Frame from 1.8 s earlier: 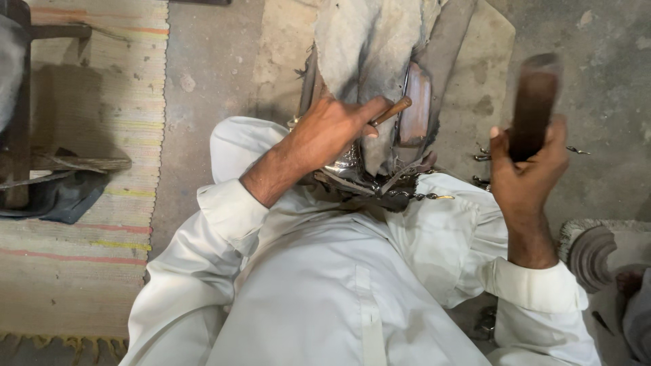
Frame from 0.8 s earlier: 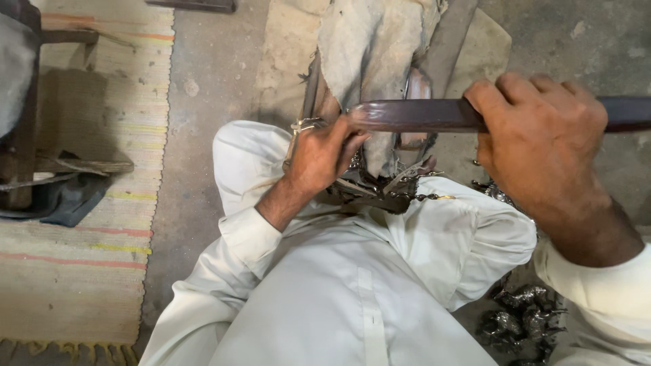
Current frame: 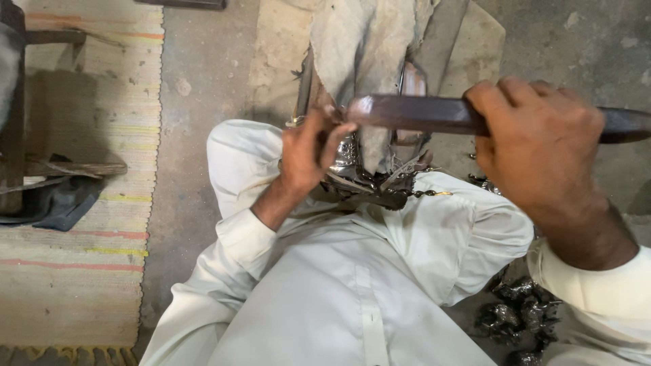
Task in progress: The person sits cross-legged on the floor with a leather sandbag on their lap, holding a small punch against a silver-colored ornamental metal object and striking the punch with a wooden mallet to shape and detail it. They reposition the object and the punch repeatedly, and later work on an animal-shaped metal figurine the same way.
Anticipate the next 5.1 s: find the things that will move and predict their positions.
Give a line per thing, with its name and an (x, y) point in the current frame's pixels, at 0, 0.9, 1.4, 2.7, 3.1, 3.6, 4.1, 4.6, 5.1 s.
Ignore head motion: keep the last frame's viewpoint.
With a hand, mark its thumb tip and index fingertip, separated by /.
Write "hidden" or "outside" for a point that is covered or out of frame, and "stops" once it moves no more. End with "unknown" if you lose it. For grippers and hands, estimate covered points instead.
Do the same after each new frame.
dark wooden mallet stick: (493, 118) (482, 131) (538, 117) (496, 130) (496, 136) (498, 136) (500, 140) (495, 140) (510, 127)
small wooden-handled punch: (332, 118) (383, 123) (383, 121) (372, 119) (370, 124) (375, 118) (379, 129) (373, 117) (378, 119)
left hand: (349, 123)/(333, 116) (359, 132)/(377, 117) (361, 131)/(380, 118) (361, 138)/(370, 115) (359, 135)/(365, 119) (367, 136)/(367, 118) (358, 137)/(373, 123) (351, 127)/(367, 114) (362, 133)/(372, 117)
right hand: (482, 132)/(479, 105) (482, 151)/(488, 126) (483, 144)/(501, 138) (495, 144)/(498, 118) (492, 147)/(492, 125) (490, 146)/(495, 126) (499, 152)/(500, 130) (490, 152)/(495, 134) (488, 145)/(503, 127)

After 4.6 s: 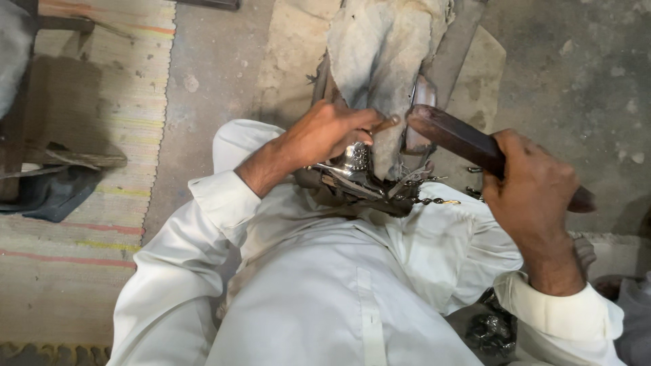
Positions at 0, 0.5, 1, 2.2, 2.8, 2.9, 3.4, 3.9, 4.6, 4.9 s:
dark wooden mallet stick: (495, 156) (511, 144) (491, 146) (491, 110) (447, 114) (444, 113) (484, 69) (490, 71) (475, 69) (510, 69)
small wooden-handled punch: (380, 126) (385, 128) (380, 133) (369, 115) (340, 98) (339, 100) (362, 105) (352, 102) (354, 102) (373, 102)
left hand: (358, 135)/(375, 122) (368, 140)/(380, 126) (368, 143)/(377, 128) (360, 136)/(376, 105) (360, 121)/(347, 106) (361, 122)/(343, 111) (369, 125)/(356, 102) (363, 126)/(347, 108) (366, 126)/(352, 110) (373, 127)/(365, 102)
right hand: (490, 166)/(496, 150) (489, 160)/(504, 144) (492, 155)/(506, 136) (482, 121)/(501, 104) (449, 145)/(463, 127) (451, 138)/(461, 117) (469, 86)/(446, 43) (465, 86)/(446, 52) (468, 88)/(457, 47) (501, 92)/(486, 53)

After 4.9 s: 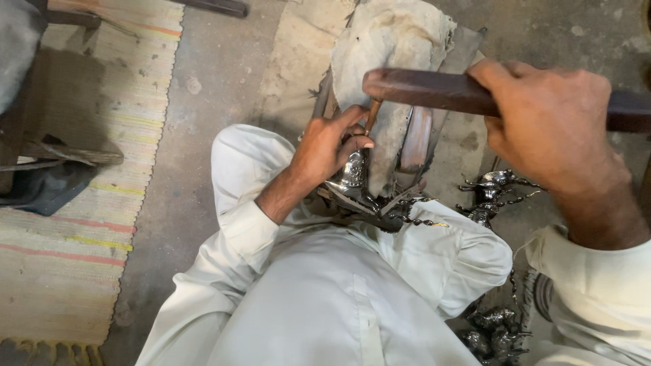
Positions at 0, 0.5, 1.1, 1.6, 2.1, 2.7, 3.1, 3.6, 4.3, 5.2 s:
dark wooden mallet stick: (503, 99) (486, 104) (521, 129) (478, 139) (495, 94) (489, 87) (446, 60) (479, 82) stops
small wooden-handled punch: (371, 118) (385, 128) (380, 132) (375, 120) (372, 113) (353, 115) (339, 121) (331, 123) (340, 122) (340, 119)
left hand: (370, 142)/(364, 118) (373, 149)/(378, 128) (374, 152)/(372, 132) (370, 144)/(371, 119) (369, 139)/(366, 116) (364, 137)/(352, 118) (359, 140)/(342, 131) (360, 146)/(346, 135) stops
right hand: (494, 119)/(482, 82) (492, 143)/(502, 116) (493, 155)/(523, 153) (476, 161)/(494, 139) (494, 120)/(489, 84) (473, 95)/(457, 65) (443, 86)/(437, 42) (451, 89)/(434, 73) (453, 79)/(438, 63) (457, 95)/(441, 66)

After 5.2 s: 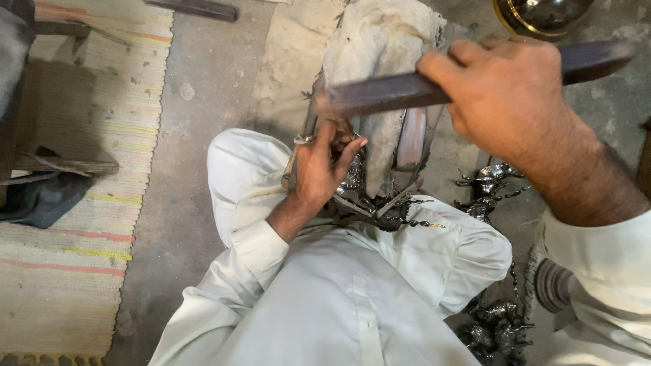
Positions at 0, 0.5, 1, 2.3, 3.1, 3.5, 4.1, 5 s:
dark wooden mallet stick: (473, 79) (488, 77) (517, 104) (480, 118) (500, 144) (563, 131) (494, 180) (481, 104)
small wooden-handled punch: (336, 120) (359, 118) (381, 116) (359, 125) (386, 135) (391, 147) (380, 143) (336, 131)
left hand: (361, 139)/(344, 134) (365, 138)/(354, 119) (376, 141)/(376, 116) (364, 150)/(354, 121) (378, 155)/(385, 129) (378, 165)/(386, 143) (369, 156)/(388, 138) (358, 150)/(342, 142)
right hand: (452, 93)/(435, 64) (477, 92)/(465, 54) (497, 115)/(490, 82) (480, 136)/(492, 116) (492, 158)/(500, 133) (503, 156)/(525, 151) (490, 189)/(495, 171) (447, 100)/(436, 84)

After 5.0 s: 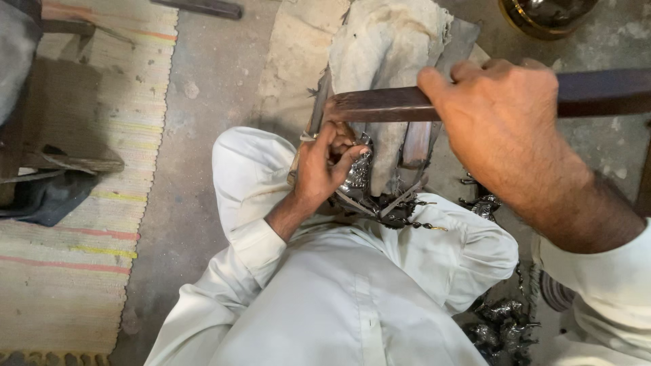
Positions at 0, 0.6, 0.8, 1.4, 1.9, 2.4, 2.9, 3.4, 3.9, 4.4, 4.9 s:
dark wooden mallet stick: (488, 100) (486, 90) (471, 171) (421, 210) (428, 202) (425, 203) (425, 205) (423, 211) (446, 218) (503, 206) (470, 203)
small wooden-handled punch: (341, 128) (291, 128) (276, 126) (291, 129) (308, 129) (305, 124) (308, 127) (305, 136) (294, 137) (299, 132) (322, 147)
silver deer figurine: (355, 175) (355, 175) (355, 175) (355, 166) (366, 166) (369, 164) (370, 163) (365, 167) stops
left hand: (363, 147)/(347, 139) (312, 138)/(299, 125) (283, 134)/(288, 130) (297, 130)/(304, 130) (312, 131)/(317, 127) (310, 123)/(313, 120) (311, 127)/(316, 123) (310, 138)/(313, 134) (300, 140)/(307, 137) (302, 141)/(307, 139) (331, 155)/(323, 150)
right hand: (453, 96)/(443, 80) (474, 134)/(494, 121) (457, 172)/(455, 164) (389, 208)/(408, 191) (405, 200)/(422, 183) (405, 190)/(417, 183) (408, 191)/(415, 187) (406, 200)/(415, 196) (432, 204)/(438, 199) (487, 199)/(489, 191) (457, 191)/(457, 186)

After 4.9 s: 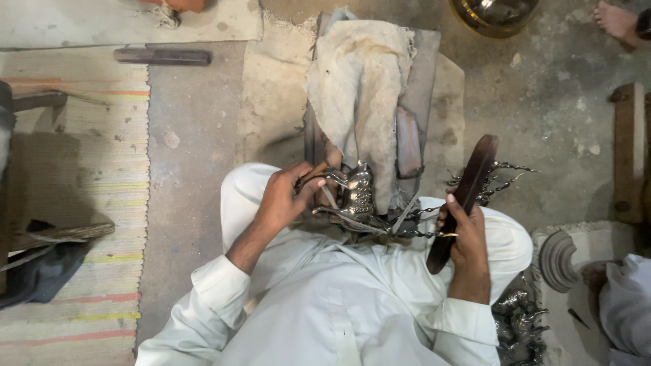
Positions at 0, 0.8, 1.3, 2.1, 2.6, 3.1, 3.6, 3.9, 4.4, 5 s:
dark wooden mallet stick: (463, 203) (444, 213) (463, 217) (459, 135) (471, 132) (449, 139) (464, 128) (453, 155) (452, 170) (478, 146)
small wooden-handled punch: (311, 175) (300, 157) (341, 131) (381, 135) (376, 136) (389, 137) (395, 139) (399, 150) (403, 162) (393, 140)
left hand: (322, 181)/(313, 178) (303, 169)/(312, 154) (353, 154)/(351, 133) (379, 161)/(374, 140) (377, 158)/(371, 140) (382, 163)/(383, 135) (382, 167)/(389, 141) (383, 170)/(389, 153) (381, 179)/(391, 167) (381, 168)/(380, 145)
right hand: (448, 194)/(447, 189) (426, 198)/(428, 191) (451, 204)/(440, 199) (457, 146)/(464, 118) (465, 145)/(460, 120) (450, 167)/(459, 143) (465, 158)/(473, 132) (457, 182)/(466, 162) (447, 196)/(459, 181) (455, 177)/(467, 163)

